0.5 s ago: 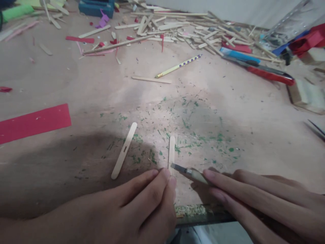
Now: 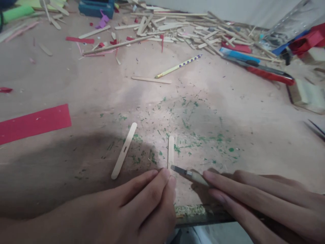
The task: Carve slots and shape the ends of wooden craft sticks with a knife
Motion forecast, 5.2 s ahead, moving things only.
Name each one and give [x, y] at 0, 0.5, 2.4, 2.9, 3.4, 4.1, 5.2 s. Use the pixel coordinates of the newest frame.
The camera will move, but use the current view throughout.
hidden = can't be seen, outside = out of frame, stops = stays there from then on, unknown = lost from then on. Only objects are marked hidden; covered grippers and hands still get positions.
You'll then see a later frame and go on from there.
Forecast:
carving knife with pale wooden handle: [199, 178] [203, 175] hidden hidden [217, 168] [200, 161] [200, 161]
plain wooden craft stick: [171, 159] [171, 158] hidden hidden hidden [169, 182] [169, 182]

